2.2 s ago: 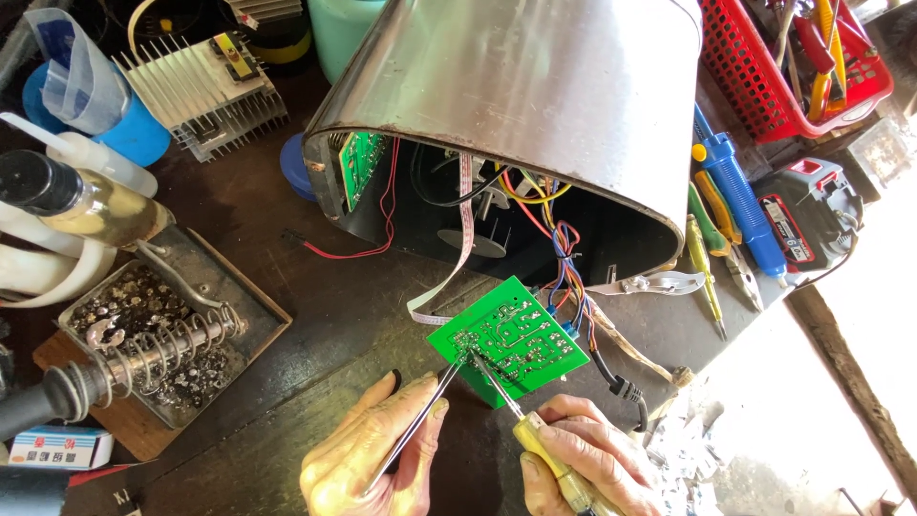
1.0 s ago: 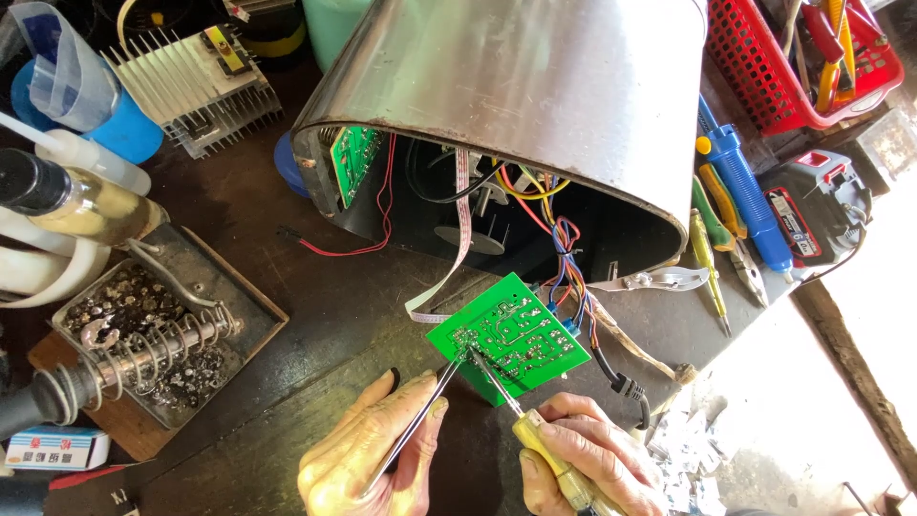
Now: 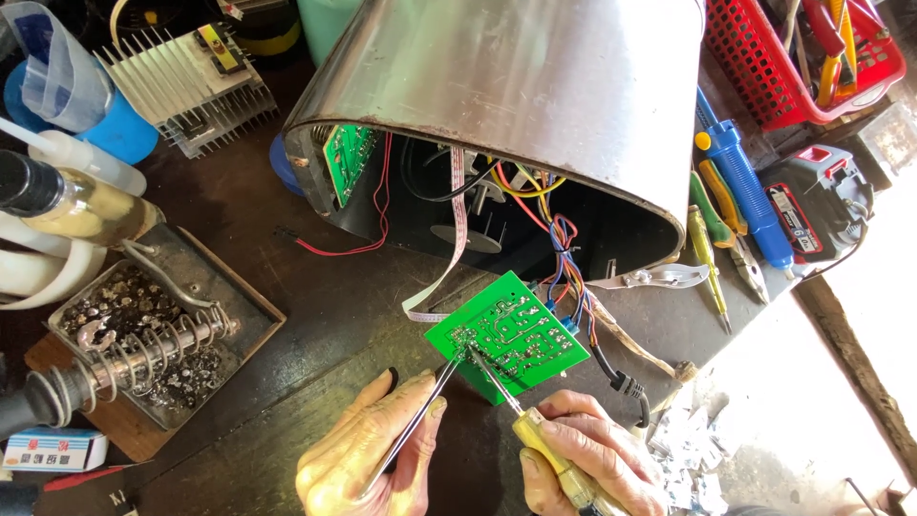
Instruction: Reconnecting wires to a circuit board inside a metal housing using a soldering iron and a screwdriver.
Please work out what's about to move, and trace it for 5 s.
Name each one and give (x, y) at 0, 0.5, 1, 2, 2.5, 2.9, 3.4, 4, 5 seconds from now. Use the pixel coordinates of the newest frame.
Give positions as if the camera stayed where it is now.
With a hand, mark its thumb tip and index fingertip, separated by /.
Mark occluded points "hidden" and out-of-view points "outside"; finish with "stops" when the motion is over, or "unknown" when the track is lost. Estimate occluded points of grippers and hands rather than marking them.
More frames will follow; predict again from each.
green circuit board: (507, 337) (507, 337) (507, 337) (507, 337) (507, 337) (507, 337) (487, 353) (564, 355) (546, 354)
wooden-handled soldering iron: (546, 447) (557, 452) (587, 443) (577, 432) (592, 440) (648, 476) outside (696, 484) outside
metal tweezers: (410, 424) (411, 423) (415, 424) (422, 412) (389, 410) (365, 361) (364, 385) (362, 421) (362, 421)
left hand: (437, 396)/(426, 385) (438, 396)/(428, 385) (436, 396)/(426, 385) (436, 396)/(432, 378) (365, 396)/(377, 390) (377, 360)/(337, 339) (453, 349)/(441, 326) (545, 397)/(536, 386) (762, 308)/(773, 310)
right hand: (522, 443)/(537, 420) (536, 454)/(557, 430) (604, 470)/(557, 444) (593, 456)/(554, 428) (605, 464)/(574, 441) (626, 511)/(668, 504) outside (654, 464)/(687, 491) outside

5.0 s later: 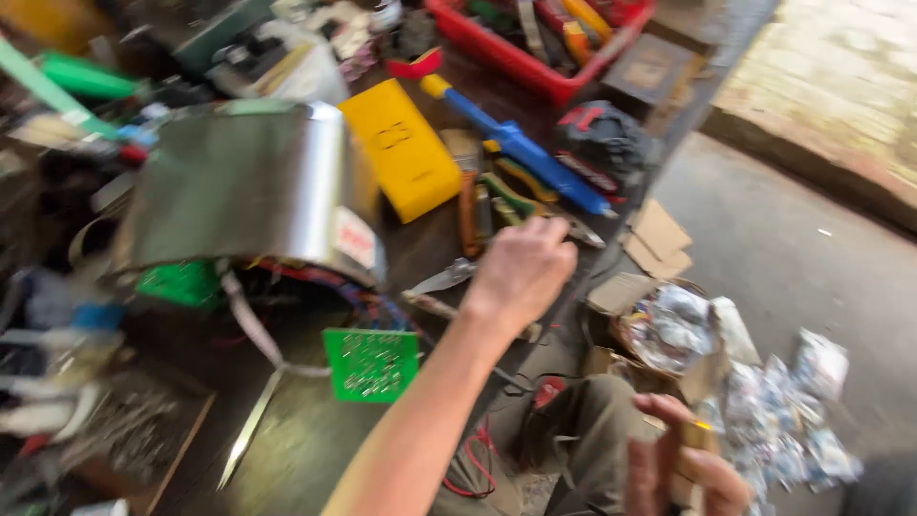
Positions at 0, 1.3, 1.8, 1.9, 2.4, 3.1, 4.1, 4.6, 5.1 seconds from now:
green circuit board: (371, 364) (363, 368) (390, 381) (390, 380) (394, 373) (389, 374) stops
wooden-handled soldering iron: (688, 473) (412, 437) (439, 427) (435, 425) (442, 421) (430, 421) (431, 418) stops
slim yellow-green tester screwdriver: (506, 212) (234, 405) (258, 379) (257, 377) (251, 371) (265, 354) (212, 345) (236, 393) (273, 372)
left hand: (547, 262)/(557, 261) (274, 411)/(304, 393) (285, 393)/(310, 398) (281, 391)/(308, 397) (282, 394)/(316, 380) (292, 363)/(297, 379) (271, 371)/(259, 370) (248, 421)/(256, 389) (291, 388)/(308, 376)
right hand: (645, 445)/(690, 458) (386, 431)/(399, 450) (391, 444)/(435, 453) (388, 442)/(437, 450) (395, 430)/(443, 442) (386, 424)/(432, 442) (388, 434)/(432, 438) stops

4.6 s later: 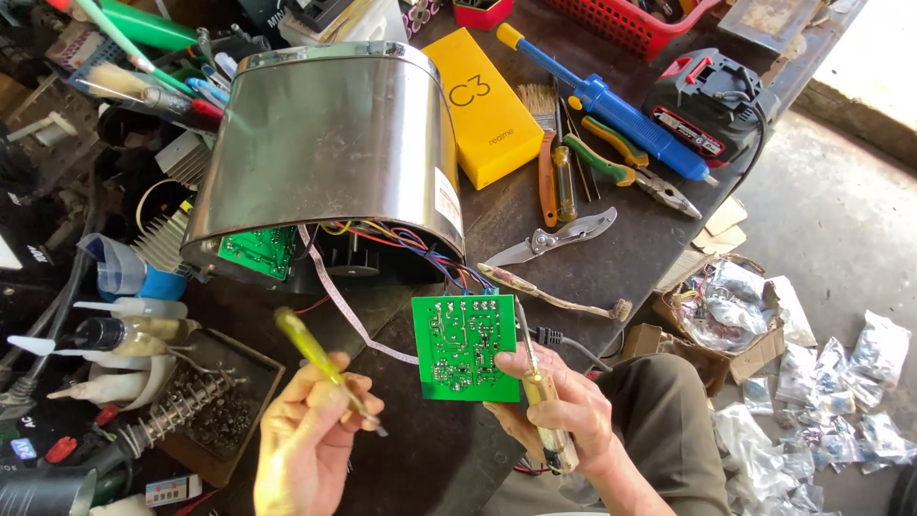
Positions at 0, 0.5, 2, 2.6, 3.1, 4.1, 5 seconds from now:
wooden-handled soldering iron: (542, 394) (546, 397) (543, 397) (541, 394) (540, 391) (591, 415) (581, 428)
slim yellow-green tester screwdriver: (321, 361) (366, 342) (353, 343) (352, 343) (351, 343) (359, 345) (360, 359)
left hand: (341, 391)/(343, 359) (393, 360)/(407, 348) (401, 357)/(407, 363) (401, 357)/(407, 361) (401, 356)/(405, 361) (406, 359)/(410, 362) (406, 367)/(404, 363)
right hand: (490, 408)/(547, 416) (490, 407)/(550, 416) (491, 399)/(548, 421) (490, 400)/(547, 420) (488, 400)/(544, 418) (645, 481)/(596, 423) (572, 437)/(570, 411)

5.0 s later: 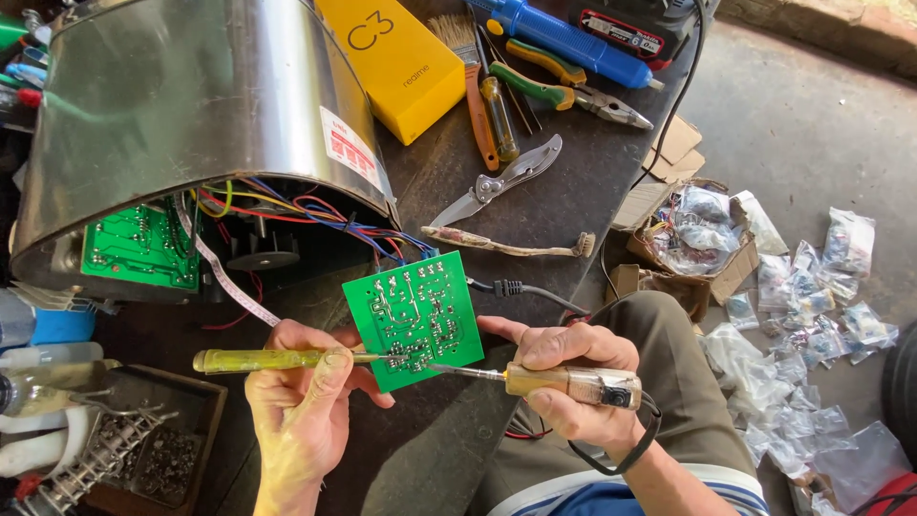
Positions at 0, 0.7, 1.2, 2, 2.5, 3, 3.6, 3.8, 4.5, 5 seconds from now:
right hand: (538, 394)/(532, 365) (532, 392)/(527, 363) (523, 389)/(524, 362) (518, 389)/(519, 366) stops

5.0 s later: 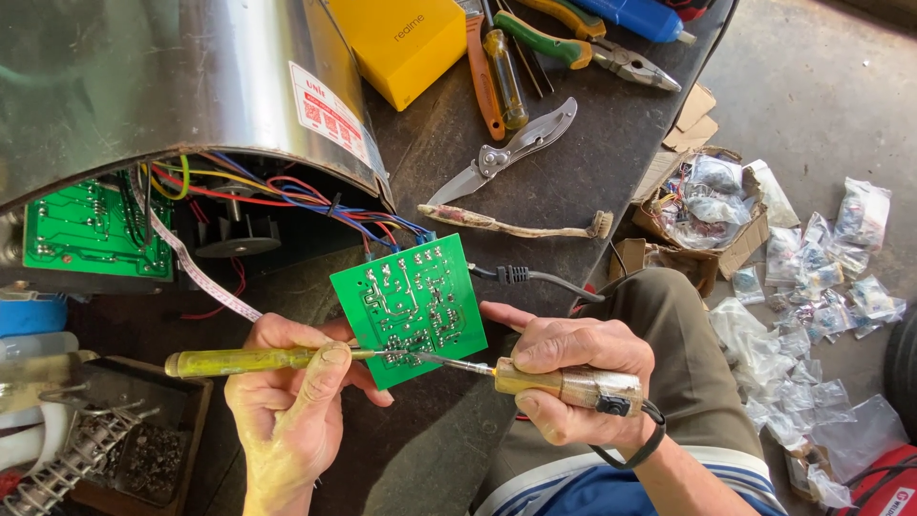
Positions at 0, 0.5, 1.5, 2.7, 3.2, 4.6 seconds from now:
green circuit board: (408, 310) (408, 311) (409, 310) (407, 309) (406, 309) (369, 318)
wooden-handled soldering iron: (539, 381) (539, 381) (539, 381) (533, 381) (533, 382) (480, 369)
slim yellow-green tester screwdriver: (259, 360) (259, 360) (258, 362) (257, 363) (255, 362) (241, 344)
left hand: (336, 355)/(344, 351) (336, 356)/(345, 350) (341, 356)/(340, 350) (342, 354)/(350, 368) (341, 355)/(346, 360) (273, 333)/(308, 365)
right hand: (521, 388)/(523, 367) (521, 386)/(523, 369) (523, 387)/(522, 367) (517, 393)/(517, 369) (516, 390)/(517, 370) (426, 399)/(469, 383)

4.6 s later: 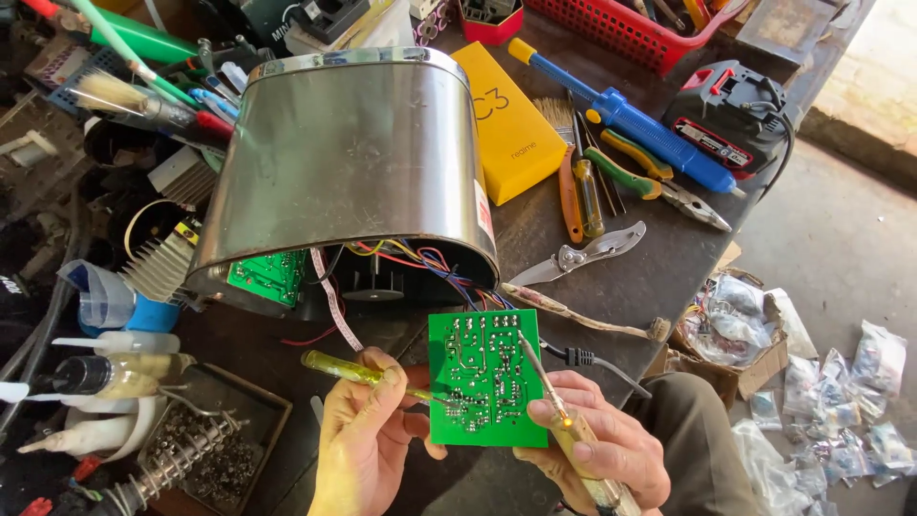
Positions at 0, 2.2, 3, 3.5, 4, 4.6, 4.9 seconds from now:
green circuit board: (487, 377) (497, 376) (507, 372) (507, 380) stops
wooden-handled soldering iron: (577, 437) (594, 434) (619, 430) (622, 434) (609, 424) (604, 418) (612, 424)
slim yellow-green tester screwdriver: (364, 377) (381, 506) stops
small dark magnifying loupe: hidden hidden (502, 446) (517, 467) (520, 469) stops
right hand: (520, 455)/(576, 447) (532, 457)/(603, 440) (565, 460)/(587, 409) (580, 468)/(585, 414) (623, 441)/(571, 407) (623, 442)/(568, 405) (630, 444)/(576, 409)

